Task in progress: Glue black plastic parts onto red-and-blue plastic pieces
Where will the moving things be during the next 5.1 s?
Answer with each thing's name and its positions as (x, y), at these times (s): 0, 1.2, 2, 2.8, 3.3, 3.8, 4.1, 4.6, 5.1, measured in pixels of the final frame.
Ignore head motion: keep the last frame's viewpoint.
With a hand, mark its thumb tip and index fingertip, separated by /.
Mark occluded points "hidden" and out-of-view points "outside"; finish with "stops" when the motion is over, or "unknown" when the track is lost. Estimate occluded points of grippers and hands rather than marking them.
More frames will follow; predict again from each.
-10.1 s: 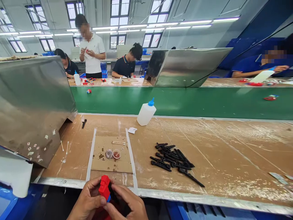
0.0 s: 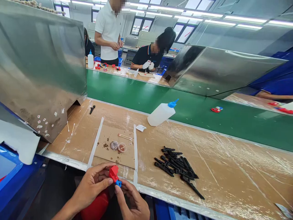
cotton swab: hidden hidden hidden (126, 146) (130, 144) (131, 153) (129, 158) (123, 160) (121, 161)
red-and-blue plastic piece: (115, 175) (65, 138) stops
black plastic part: (164, 169) (167, 171) (105, 167) (109, 166) (110, 167) stops
right hand: (117, 187)/(118, 180) (167, 172)/(166, 168) (133, 161)/(132, 157) (127, 146)/(126, 143) (134, 146)/(134, 143) (136, 156)/(136, 152) (133, 160)/(134, 157) (127, 163)/(127, 159) (124, 163)/(123, 160)

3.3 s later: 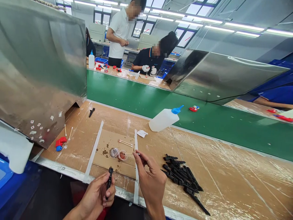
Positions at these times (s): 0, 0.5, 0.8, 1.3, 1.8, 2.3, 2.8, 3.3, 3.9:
cotton swab: (131, 153) (132, 164) (130, 169) (123, 172) (121, 173) (120, 174) (120, 174) (121, 174) (125, 173)
right hand: (135, 156)/(135, 152) (137, 167)/(138, 163) (134, 173)/(135, 169) (127, 175)/(127, 170) (124, 176)/(124, 172) (122, 176)/(124, 179) (124, 178)/(119, 173) (125, 177)/(123, 172) (131, 175)/(129, 171)

